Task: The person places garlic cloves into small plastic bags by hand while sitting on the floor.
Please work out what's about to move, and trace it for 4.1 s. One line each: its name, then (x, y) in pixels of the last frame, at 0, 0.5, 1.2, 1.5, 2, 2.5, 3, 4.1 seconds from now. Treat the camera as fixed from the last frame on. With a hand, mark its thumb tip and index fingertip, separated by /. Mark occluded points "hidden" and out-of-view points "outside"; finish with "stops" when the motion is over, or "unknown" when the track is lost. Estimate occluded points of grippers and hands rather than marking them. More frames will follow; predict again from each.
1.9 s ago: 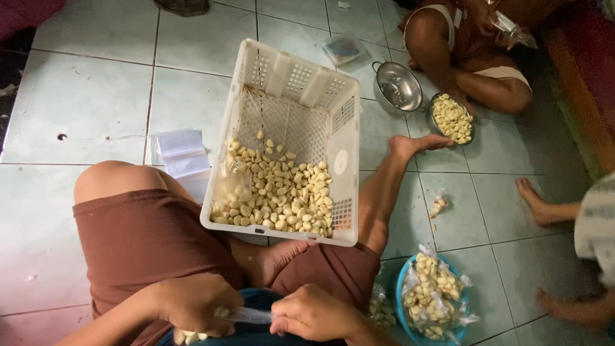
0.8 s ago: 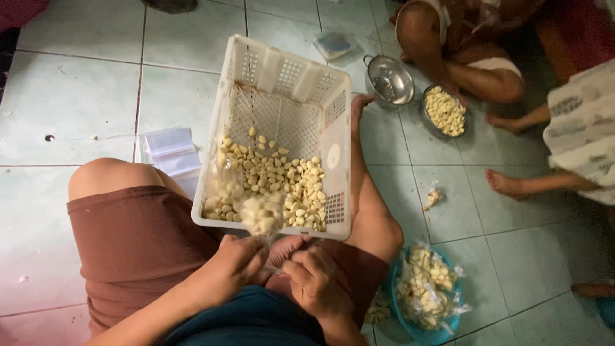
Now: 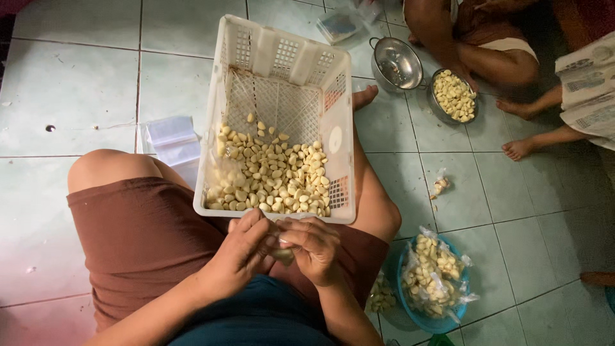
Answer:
clear plastic bag of garlic: (280, 250) (271, 218) (267, 217) (267, 214) (264, 217) (262, 212) (267, 217) (426, 292)
small clear plastic bag: (224, 173) (224, 173) (224, 173) (224, 173) (224, 173) (224, 173) (224, 173) (243, 181)
left hand: (274, 242)/(270, 250) (266, 224)/(269, 219) (260, 222)/(268, 217) (263, 219)/(264, 221) (257, 215)/(264, 214) (260, 205)/(258, 197) (266, 218)/(262, 220) (237, 170)/(229, 171)
right hand: (288, 246)/(280, 243) (274, 202)/(272, 201) (263, 208)/(269, 210) (269, 197)/(272, 195) (263, 210)/(264, 201) (268, 209)/(262, 208) (276, 204)/(277, 208) (383, 271)/(394, 258)

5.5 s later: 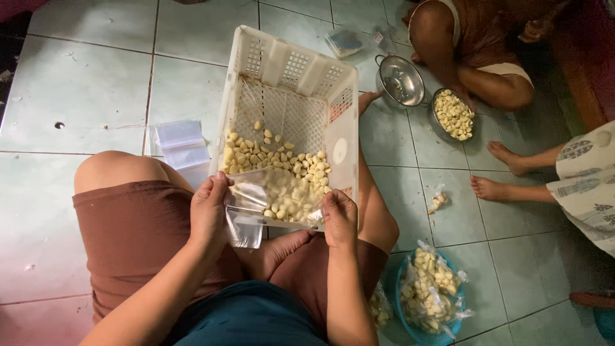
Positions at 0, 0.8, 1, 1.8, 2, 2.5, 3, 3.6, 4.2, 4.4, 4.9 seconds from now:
small clear plastic bag: (272, 197) (271, 203) (271, 202) (267, 199) (267, 203) (273, 200) (281, 213) (275, 194) (270, 179) (251, 137) (242, 147)
left hand: (219, 176)/(230, 187) (278, 232)/(279, 233) (274, 234)/(278, 238) (280, 225)/(281, 226) (280, 225)/(280, 227) (281, 224)/(281, 219) (278, 227)/(279, 226) (274, 214)/(284, 206) (253, 190)/(260, 191) (241, 161)/(248, 157) (242, 172)/(245, 168)
right hand: (329, 197)/(329, 214) (277, 233)/(283, 233) (289, 232)/(292, 228) (294, 219)/(297, 213) (287, 215)/(290, 205) (285, 208)/(286, 194) (292, 208)/(297, 198) (289, 206)/(282, 199) (284, 192)/(278, 193) (285, 150)/(283, 143) (250, 173)/(263, 160)

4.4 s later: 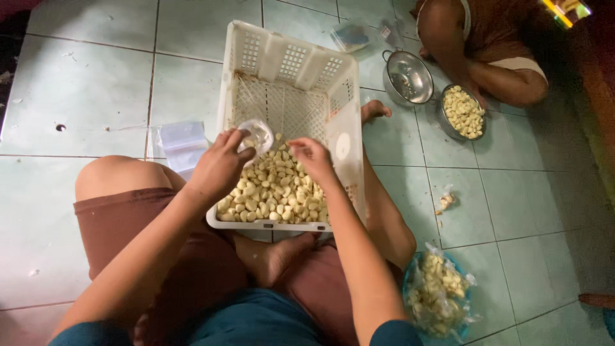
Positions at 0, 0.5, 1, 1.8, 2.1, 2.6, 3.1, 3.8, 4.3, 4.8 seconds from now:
small clear plastic bag: (255, 139) (245, 150) (251, 154) (266, 177) (266, 178) (260, 180) (254, 184) (257, 181) (264, 180) (263, 180)
handful of peeled garlic cloves: hidden hidden (264, 178) (284, 177) (281, 176) (280, 163) (272, 169) (294, 175) (291, 179) (292, 173)
left hand: (244, 164)/(251, 160) (245, 175)/(249, 170) (249, 178)/(250, 173) (262, 204)/(266, 198) (261, 209)/(268, 202) (259, 202)/(262, 202) (260, 206)/(260, 206) (260, 205)/(264, 205) (254, 209)/(259, 204) (256, 209)/(262, 205)
right hand: (289, 153)/(288, 145) (253, 175)/(267, 162) (249, 188)/(267, 174) (279, 193)/(272, 178) (273, 198)/(269, 170) (276, 159)/(282, 153) (275, 165)/(276, 162) (285, 167)/(289, 168) (276, 181)/(279, 175) (286, 171)/(288, 165)

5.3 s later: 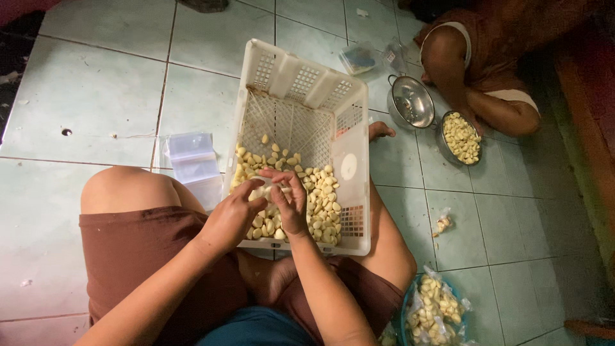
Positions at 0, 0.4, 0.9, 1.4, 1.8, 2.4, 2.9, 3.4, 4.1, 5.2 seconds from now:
small clear plastic bag: (266, 191) (260, 184) (258, 189) (257, 189) (255, 189) (252, 191) (254, 190) (269, 195) (274, 195) (304, 204)
handful of peeled garlic cloves: hidden hidden hidden (296, 200) (275, 177) (269, 177) (295, 182) (310, 183) hidden hidden
left hand: (260, 212)/(262, 213) (252, 205)/(254, 205) (250, 208)/(255, 209) (246, 211)/(254, 208) (250, 210)/(257, 210) (252, 207)/(256, 210) (249, 209)/(253, 211) (261, 214)/(265, 214) (265, 214)/(271, 217) (308, 224)/(309, 208)
right hand: (273, 189)/(271, 188) (279, 174)/(282, 164) (259, 234)/(276, 208) (287, 218)/(283, 202) (264, 186)/(263, 171) (263, 173)/(265, 168) (276, 179)/(284, 178) (293, 179)/(295, 177) (287, 181)/(272, 177) (322, 209)/(334, 210)

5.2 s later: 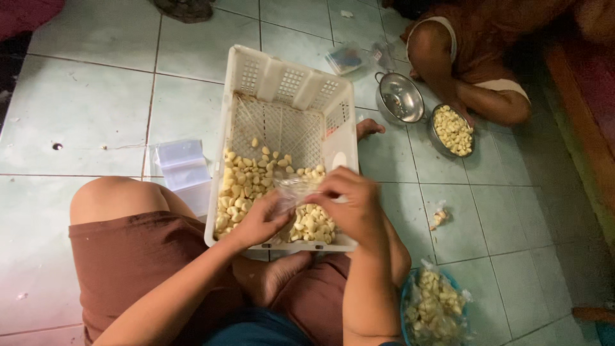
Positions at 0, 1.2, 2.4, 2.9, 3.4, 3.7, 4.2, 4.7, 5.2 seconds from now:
small clear plastic bag: (288, 200) (283, 253) (299, 220) (241, 198) (248, 191) (244, 197) (270, 195) (260, 201) (295, 208)
left hand: (295, 221)/(297, 205) (300, 228)/(305, 234) (272, 224)/(305, 239) (253, 206)/(262, 225) (273, 232)/(277, 249) (250, 206)/(263, 211) (280, 235)/(268, 250) (270, 228)/(264, 247) (288, 233)/(284, 225)
right hand: (302, 201)/(315, 202) (275, 265)/(271, 197) (282, 232)/(291, 238) (300, 280)/(307, 286) (273, 263)/(273, 263) (280, 263)/(277, 275) (259, 250)/(260, 217) (266, 253)/(264, 264) (297, 232)/(293, 230)

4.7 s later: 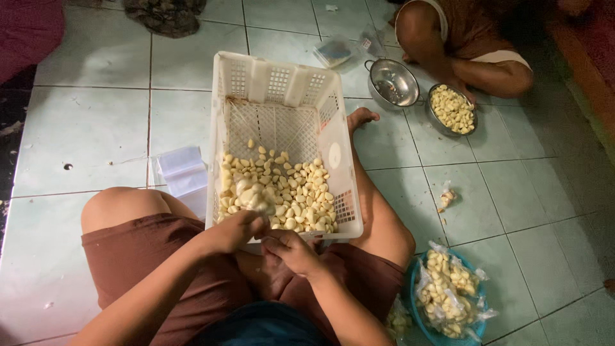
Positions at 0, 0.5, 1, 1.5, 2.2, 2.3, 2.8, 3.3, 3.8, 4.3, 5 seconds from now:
small clear plastic bag: (255, 197) (284, 199) (280, 232) (289, 259) (266, 247) (264, 245) (269, 238) (275, 236) (275, 237) (273, 235) (327, 264)
left hand: (266, 222)/(263, 242) (281, 224)/(276, 216) (277, 230)/(276, 234) (272, 249)/(276, 244) (263, 251)/(256, 245) (256, 240)/(252, 240) (258, 238)/(266, 232) (269, 230)/(266, 227) (271, 225)/(275, 221) (277, 232)/(273, 232) (241, 177)/(248, 169)
right hand: (265, 246)/(263, 257) (287, 221)/(284, 220) (281, 233)/(281, 235) (285, 225)/(285, 234) (264, 221)/(265, 223) (265, 227)/(262, 225) (271, 236)/(266, 219) (275, 228)/(270, 227) (283, 221)/(277, 232) (284, 224)/(274, 222) (345, 246)/(326, 251)

